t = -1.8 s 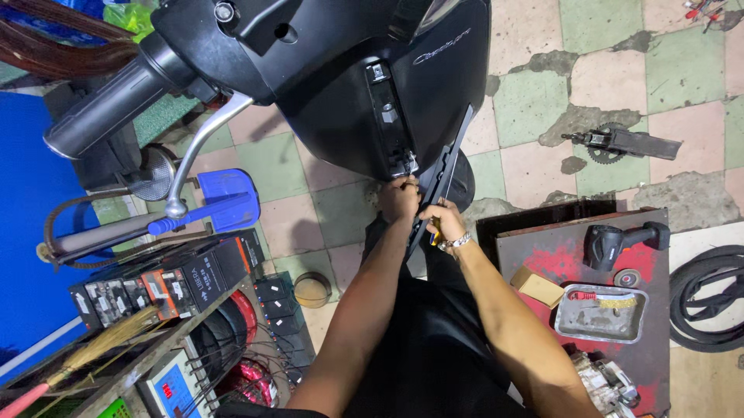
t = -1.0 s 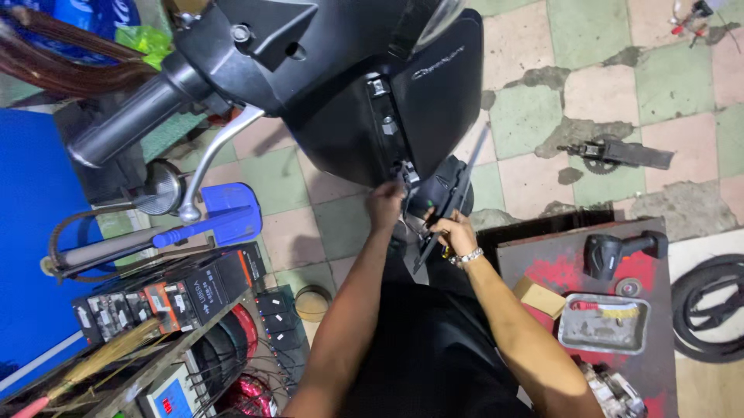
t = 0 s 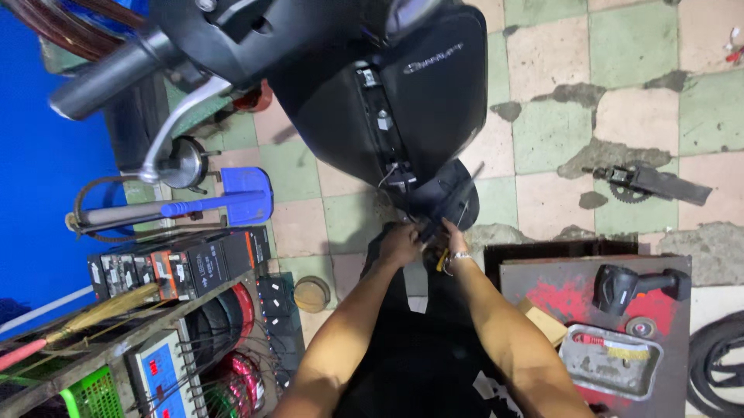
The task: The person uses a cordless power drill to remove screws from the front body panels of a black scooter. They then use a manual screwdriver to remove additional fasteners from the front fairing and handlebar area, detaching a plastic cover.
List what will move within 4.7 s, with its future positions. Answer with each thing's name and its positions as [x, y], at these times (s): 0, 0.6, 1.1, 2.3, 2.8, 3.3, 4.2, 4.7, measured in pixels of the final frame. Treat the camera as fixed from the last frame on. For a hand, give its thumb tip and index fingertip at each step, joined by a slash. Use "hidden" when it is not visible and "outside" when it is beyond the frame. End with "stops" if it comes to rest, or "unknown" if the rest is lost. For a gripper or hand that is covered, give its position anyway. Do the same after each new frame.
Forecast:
black plastic cover strip: [448, 209] [463, 213] [488, 213] stops
yellow-handled screwdriver: [443, 258] [468, 249] [497, 117] [432, 53] stops
grey and red cordless drill: hidden hidden outside outside outside [533, 280] [355, 284] [335, 290]
left hand: [421, 240]/[420, 229] [468, 241]/[460, 246] [535, 123]/[535, 119] [383, 28]/[380, 10] outside [460, 199]/[464, 198] [392, 162]/[394, 152] [379, 197]/[367, 181]
right hand: [444, 216]/[438, 229] [492, 216]/[474, 210] [528, 91]/[531, 88] [506, 66]/[504, 63] [552, 47]/[584, 4] [492, 263]/[509, 235] [406, 236]/[410, 194] [408, 241]/[399, 187]

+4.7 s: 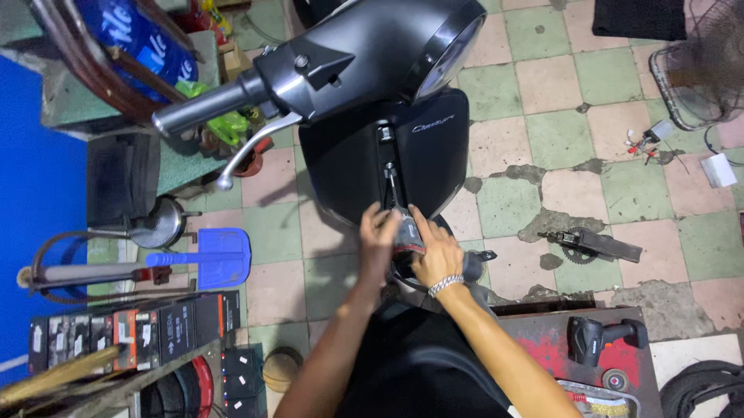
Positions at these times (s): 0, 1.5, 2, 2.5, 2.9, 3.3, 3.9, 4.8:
grey and red cordless drill: [406, 236] [405, 225] [398, 240] [404, 224] [488, 237] [577, 136] [574, 119] [421, 309]
left hand: [393, 218]/[379, 209] [417, 237]/[396, 210] [379, 188]/[390, 184] [388, 168]/[394, 172] [400, 189]/[407, 192] [493, 172]/[497, 176] [436, 145]/[441, 145] [354, 301]/[360, 297]
right hand: [419, 254]/[413, 206] [412, 248]/[414, 211] [421, 262]/[414, 212] [433, 255]/[421, 206] [478, 286]/[483, 231] [551, 202]/[558, 171] [561, 175]/[559, 145] [434, 339]/[431, 298]

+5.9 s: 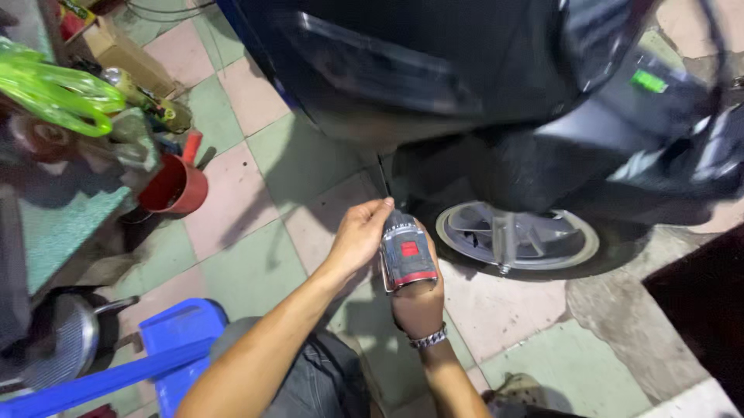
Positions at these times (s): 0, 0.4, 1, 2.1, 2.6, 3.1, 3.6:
grey and red cordless drill: [406, 252] [410, 245] [418, 240] [428, 244] [424, 247] [417, 284] [411, 225]
left hand: [390, 200]/[398, 223] [396, 201]/[393, 216] [416, 211]/[401, 217] [424, 226]/[418, 216] [375, 149]/[380, 147] [361, 170]/[372, 172] [394, 181]/[405, 203]
right hand: [385, 266]/[414, 223] [379, 254]/[385, 240] [387, 249]/[395, 229] [402, 245]/[397, 226] [400, 250]/[390, 247] [377, 273]/[384, 264] [376, 223]/[383, 221]

